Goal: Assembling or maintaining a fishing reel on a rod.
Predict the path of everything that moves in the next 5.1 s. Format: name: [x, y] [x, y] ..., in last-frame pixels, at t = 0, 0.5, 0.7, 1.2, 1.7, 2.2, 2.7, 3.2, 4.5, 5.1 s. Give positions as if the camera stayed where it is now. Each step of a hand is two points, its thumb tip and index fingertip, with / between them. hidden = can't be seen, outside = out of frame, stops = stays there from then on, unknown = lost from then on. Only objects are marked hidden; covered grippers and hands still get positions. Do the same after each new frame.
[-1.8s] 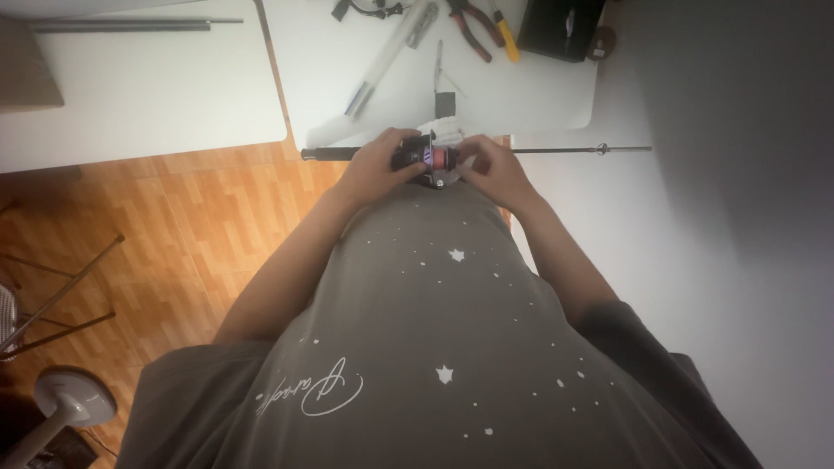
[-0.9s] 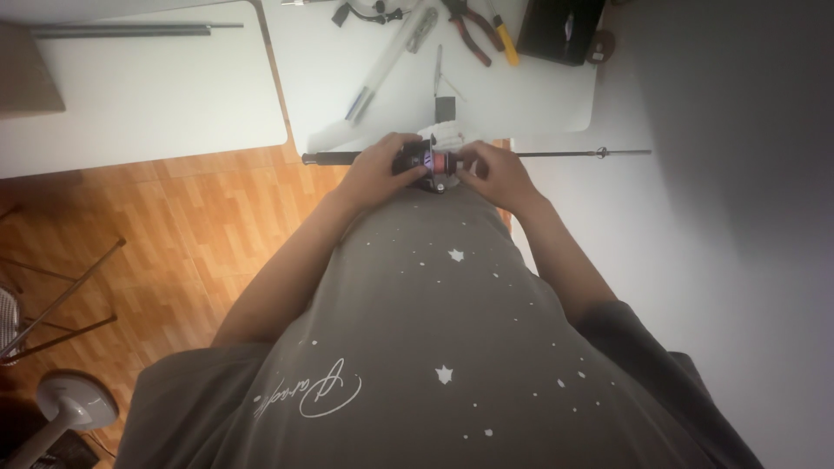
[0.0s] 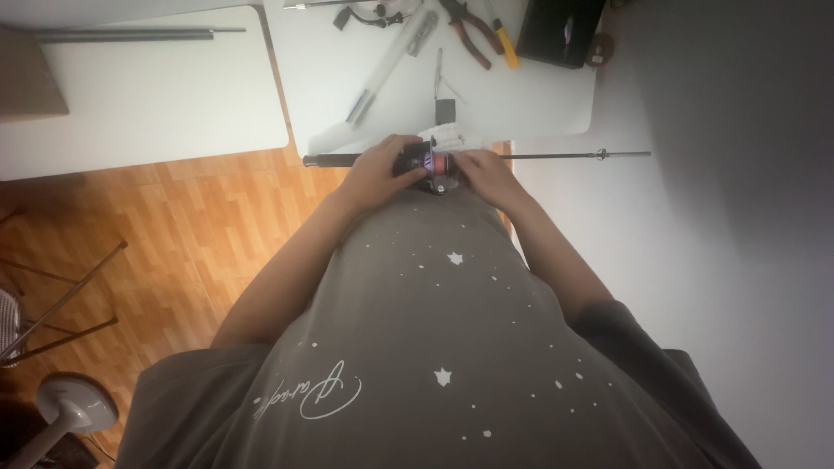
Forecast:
right hand: [456, 154]/[453, 171] [457, 166]/[460, 167] [455, 153]/[458, 173] [458, 164]/[460, 168] [459, 175]/[459, 161] [454, 162]/[457, 178] [456, 165]/[458, 161] [459, 171]/[460, 153] [455, 171]/[456, 157] [451, 159]/[456, 167]

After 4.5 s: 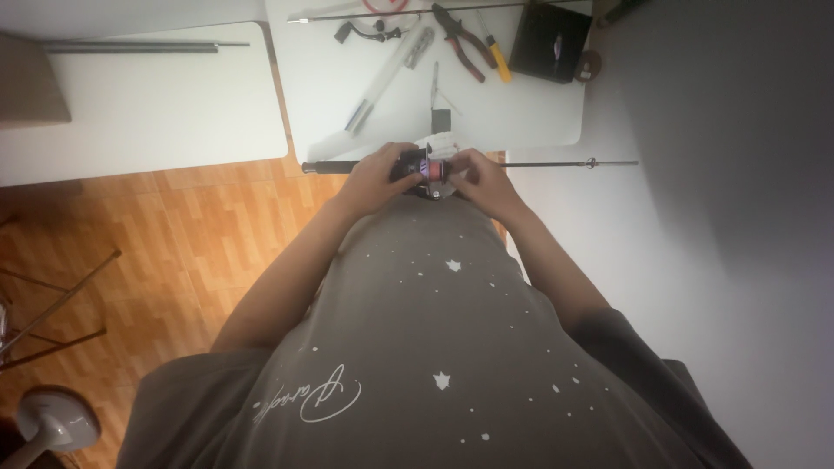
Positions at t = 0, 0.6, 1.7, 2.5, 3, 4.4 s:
fishing rod with spinning reel: [424, 169] [421, 167] [421, 169] [421, 169] [421, 169] [404, 167]
black reel drag knob: [447, 169] [444, 168] [445, 168] [445, 168] [446, 168] [430, 167]
left hand: [418, 177]/[414, 147] [416, 174]/[412, 146] [416, 175]/[411, 147] [416, 176]/[411, 149] [418, 177]/[412, 148] [401, 183]/[395, 143]
right hand: [452, 179]/[453, 166] [448, 168]/[453, 176] [449, 171]/[454, 164] [449, 162]/[453, 174] [453, 153]/[452, 191] [439, 174]/[439, 170]

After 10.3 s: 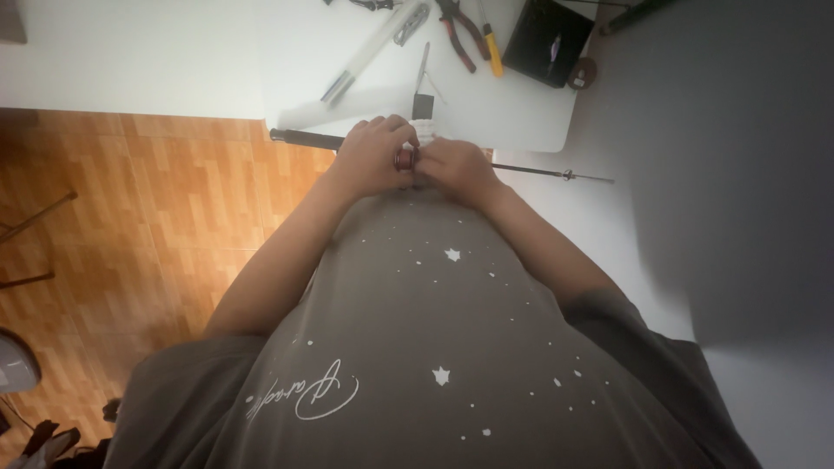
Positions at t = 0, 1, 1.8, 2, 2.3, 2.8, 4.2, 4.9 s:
right hand: [427, 169]/[425, 169] [425, 166]/[426, 164] [428, 167]/[431, 164] [427, 149]/[428, 150] [425, 166]/[431, 149] [430, 163]/[432, 149] [428, 144]/[422, 164] [426, 159]/[429, 145]

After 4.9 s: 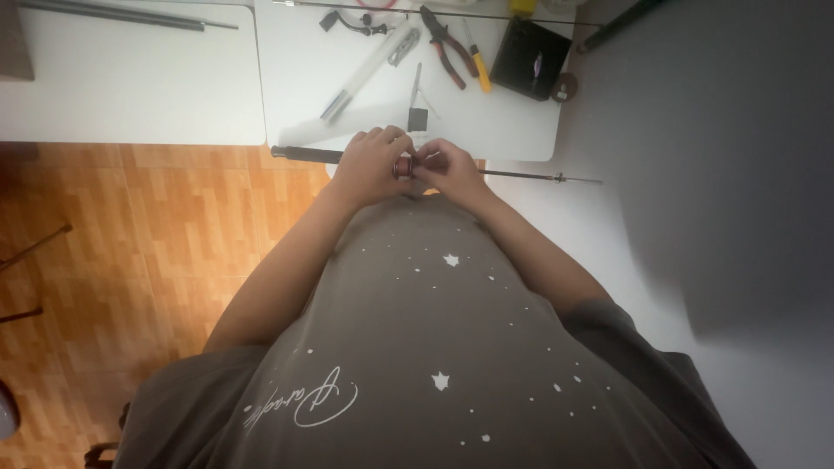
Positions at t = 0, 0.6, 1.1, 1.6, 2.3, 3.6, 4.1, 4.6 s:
right hand: [419, 172]/[421, 158] [421, 169]/[422, 150] [418, 179]/[422, 159] [419, 169]/[422, 159] [415, 182]/[423, 176] [419, 186]/[424, 171] stops

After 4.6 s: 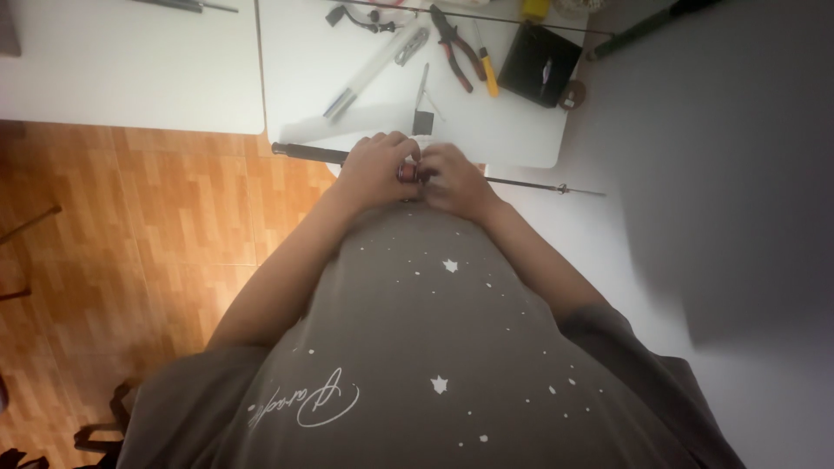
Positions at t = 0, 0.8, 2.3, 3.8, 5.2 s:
right hand: [424, 188]/[423, 172] [426, 189]/[423, 166] [428, 167]/[433, 154] [426, 184]/[427, 173] [429, 181]/[430, 159]

